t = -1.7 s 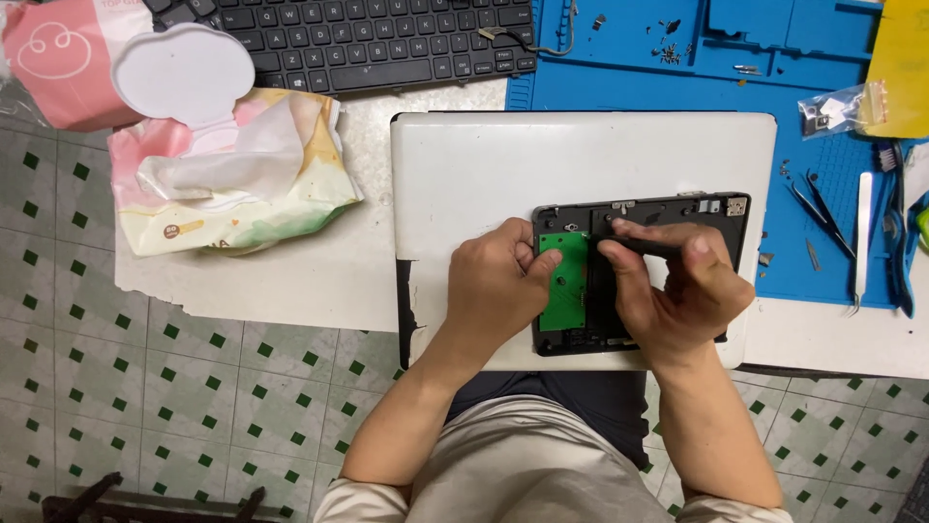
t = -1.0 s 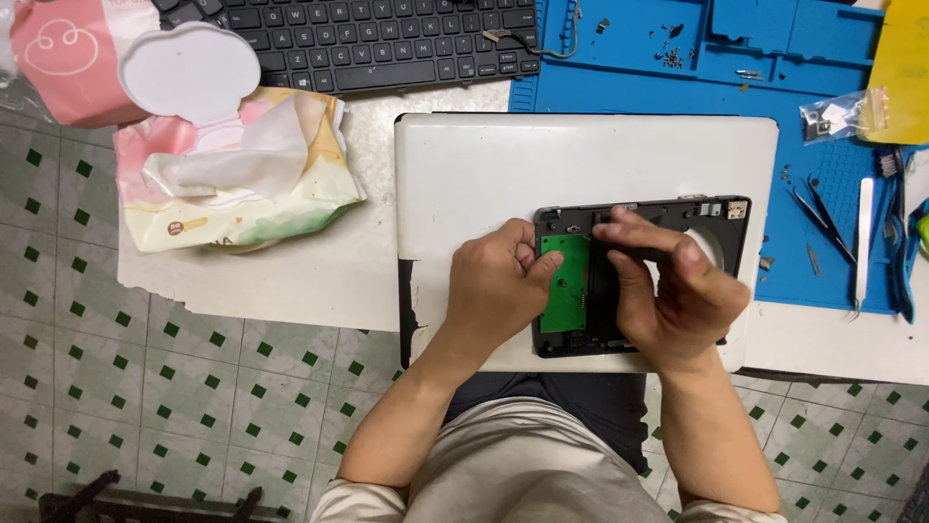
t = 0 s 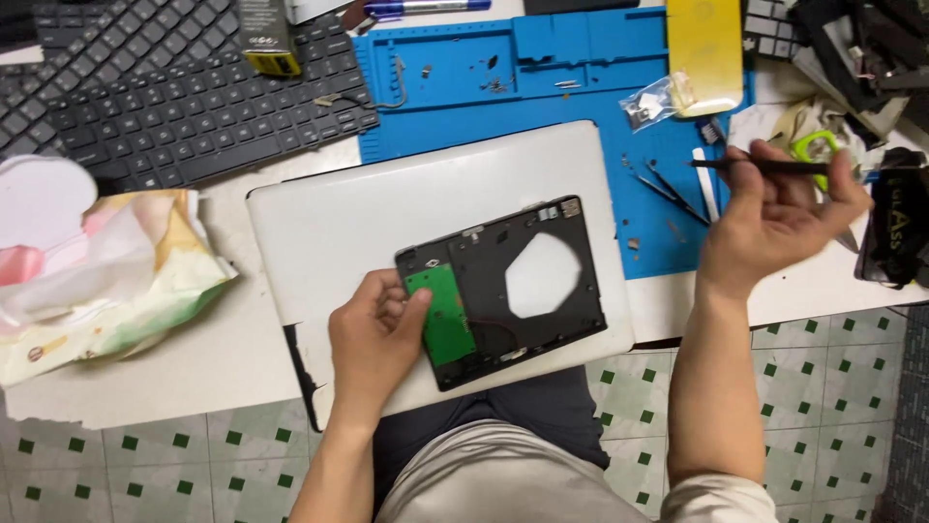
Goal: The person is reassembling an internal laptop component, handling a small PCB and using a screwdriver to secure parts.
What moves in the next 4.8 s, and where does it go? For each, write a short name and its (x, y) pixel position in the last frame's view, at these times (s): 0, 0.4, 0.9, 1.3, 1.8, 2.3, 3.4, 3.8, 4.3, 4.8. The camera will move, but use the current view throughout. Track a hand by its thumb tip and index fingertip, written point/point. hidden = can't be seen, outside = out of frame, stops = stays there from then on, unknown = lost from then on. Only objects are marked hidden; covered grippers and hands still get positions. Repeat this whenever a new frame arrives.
black precision screwdriver: (769, 167) (711, 152) (723, 151) (739, 170) (653, 257) (646, 320) (632, 374) (630, 368) (636, 383) (615, 389)
left hand: (423, 295)/(411, 296) (415, 290)/(403, 286) (414, 292)/(399, 274) (420, 290)/(401, 265) (551, 304)/(549, 279) (531, 311)/(531, 302) (527, 326)/(522, 322) (533, 331)/(526, 323) (518, 328)/(513, 328) (518, 328)/(510, 332)
right hand: (752, 158)/(829, 162) (691, 154)/(748, 139) (703, 150)/(766, 136) (714, 164)/(800, 156) (637, 258)/(730, 225) (630, 313)/(744, 320) (615, 362)/(734, 407) (613, 358)/(729, 407) (619, 374)/(731, 432) (599, 376)/(712, 446)

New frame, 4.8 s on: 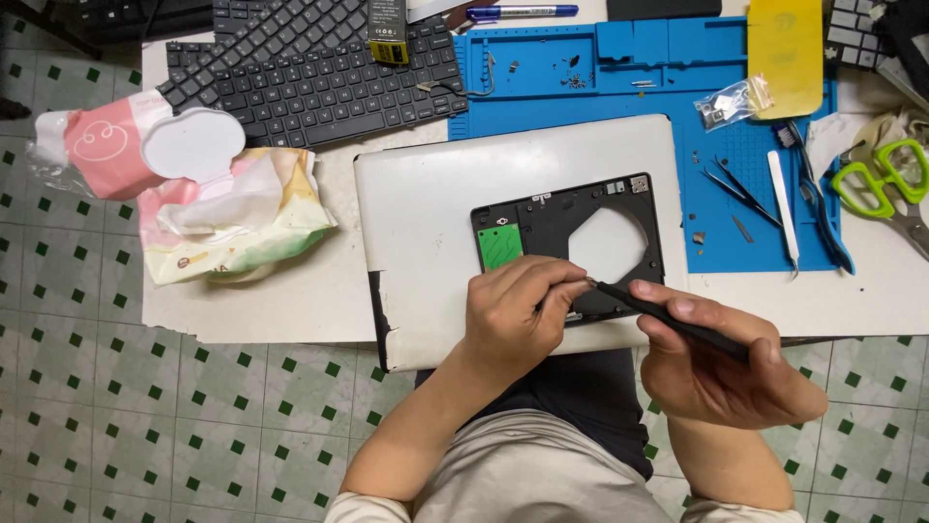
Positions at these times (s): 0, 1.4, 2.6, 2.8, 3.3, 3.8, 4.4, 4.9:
black precision screwdriver: (674, 318) (587, 241) (529, 231) (530, 238) (519, 228) (513, 222) (515, 226) (503, 231)
left hand: (583, 274)/(576, 278) (513, 238)/(518, 238) (486, 254)/(478, 247) (485, 253)/(479, 242) (484, 252)/(476, 246) stops
right hand: (658, 316)/(764, 356) (576, 245)/(641, 229) (531, 242)/(561, 222) (528, 242)/(559, 222) (514, 237)/(538, 208) (508, 229)/(529, 208) (504, 235)/(528, 208) (509, 243)/(508, 217)

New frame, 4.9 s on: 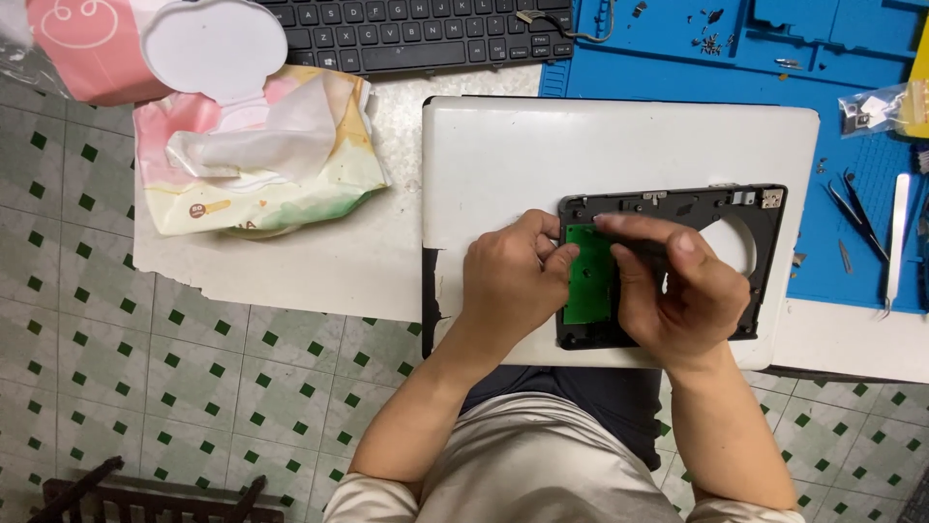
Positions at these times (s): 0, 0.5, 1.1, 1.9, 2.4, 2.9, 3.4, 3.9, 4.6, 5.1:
black plastic casing with green circuit board: (665, 269) (664, 269) (671, 267) (636, 265) (637, 263) (666, 265) (664, 263) (659, 263) (666, 260) (666, 255)
black precision screwdriver: (639, 244) (640, 239) (639, 244) (637, 229) (657, 213) (612, 243) (659, 244) outside outside outside
left hand: (565, 250)/(557, 244) (566, 251)/(557, 244) (570, 251)/(568, 224) (566, 258)/(561, 244) (567, 257)/(558, 239) (565, 249)/(561, 224) (566, 249)/(556, 235) (557, 246)/(551, 239) (556, 246)/(551, 236) (567, 224)/(554, 204)
right hand: (625, 252)/(676, 240) (611, 241)/(692, 227) (632, 248)/(683, 248) (628, 219)/(670, 207) (625, 204)/(633, 214) (606, 242)/(651, 245) (612, 228)/(705, 230) outside (924, 161)/outside outside

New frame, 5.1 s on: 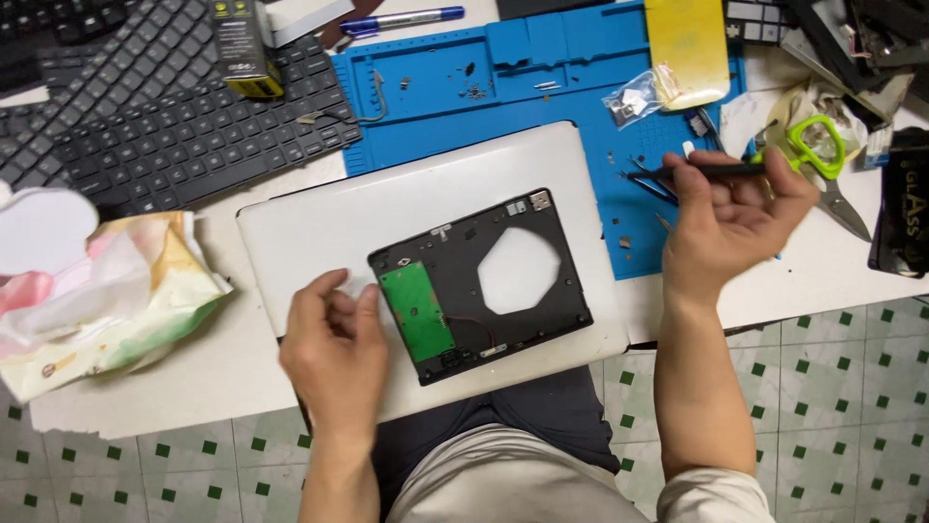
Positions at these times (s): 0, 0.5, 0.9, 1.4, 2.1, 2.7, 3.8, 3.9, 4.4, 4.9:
black precision screwdriver: (704, 171) (622, 261) (603, 271) (594, 342) (580, 360) (585, 364) (552, 352) (549, 342) (515, 330) (487, 300)
left hand: (366, 289)/(343, 277) (531, 316)/(533, 291) (511, 315)/(510, 301) (495, 313)/(489, 312) (491, 311)/(488, 316) (486, 306)/(479, 315) (479, 305)/(475, 315) (477, 305)/(474, 316) (444, 300)/(451, 306) (432, 304)/(426, 293)
right hand: (692, 162)/(765, 162) (629, 254)/(701, 222) (608, 263)/(683, 234) (586, 342)/(681, 369) (580, 356)/(660, 401) (588, 348)/(670, 402) (545, 347)/(623, 377) (542, 335)/(619, 364) (517, 335)/(572, 338) (493, 297)/(541, 289)

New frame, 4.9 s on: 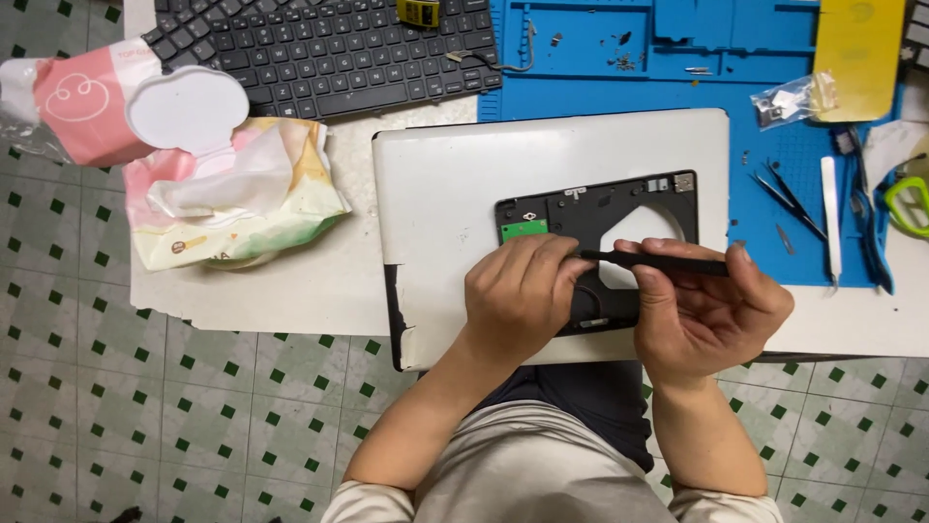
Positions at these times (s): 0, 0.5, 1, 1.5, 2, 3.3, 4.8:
black precision screwdriver: (653, 261) (576, 246) (551, 233) (540, 235) (531, 231) (534, 231) (552, 232)
left hand: (585, 256)/(572, 245) (511, 261)/(499, 254) (509, 258)/(499, 264) (507, 258)/(497, 264) (506, 257)/(499, 265) (503, 265)/(490, 266) (521, 257)/(528, 240)
right hand: (648, 262)/(739, 256) (575, 257)/(635, 239) (553, 246)/(600, 228) (548, 249)/(577, 231) (531, 245)/(558, 227) (535, 245)/(573, 220) (534, 236)/(588, 219)

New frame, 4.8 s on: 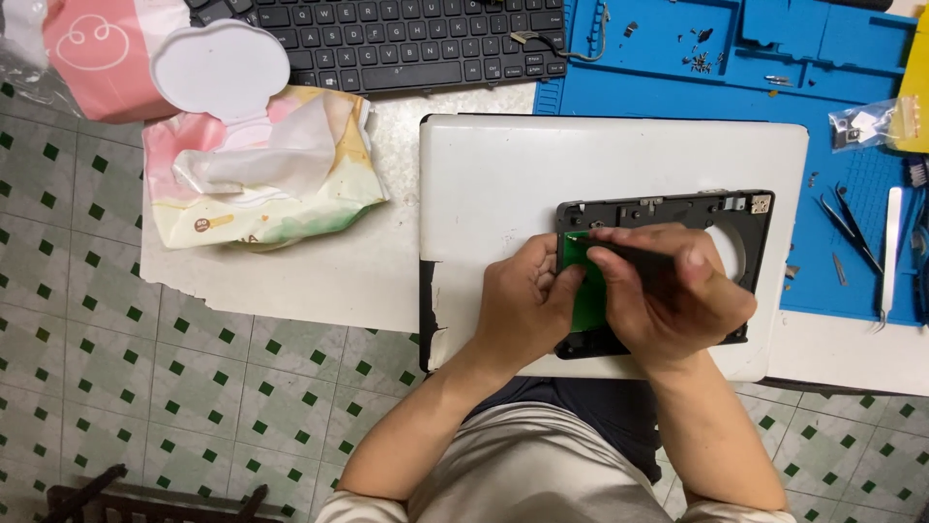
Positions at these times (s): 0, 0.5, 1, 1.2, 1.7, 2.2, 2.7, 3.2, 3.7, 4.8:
black precision screwdriver: (633, 256) (632, 247) (626, 252) (629, 254) (623, 246) (634, 244) (624, 248) (623, 251) (623, 245) (884, 337)
left hand: (575, 269)/(585, 253) (575, 269)/(585, 249) (574, 271)/(582, 254) (575, 269)/(584, 251) (574, 267)/(585, 251) (575, 272)/(581, 253) (573, 270)/(580, 255) (567, 272)/(573, 255) (567, 272)/(573, 256) (568, 240)/(565, 249)
right hand: (601, 254)/(691, 251) (600, 251)/(694, 239) (589, 251)/(673, 243) (600, 249)/(684, 249) (590, 252)/(678, 237) (598, 244)/(695, 223) (591, 252)/(676, 243) (587, 250)/(672, 241) (592, 245)/(668, 236) (883, 313)/outside

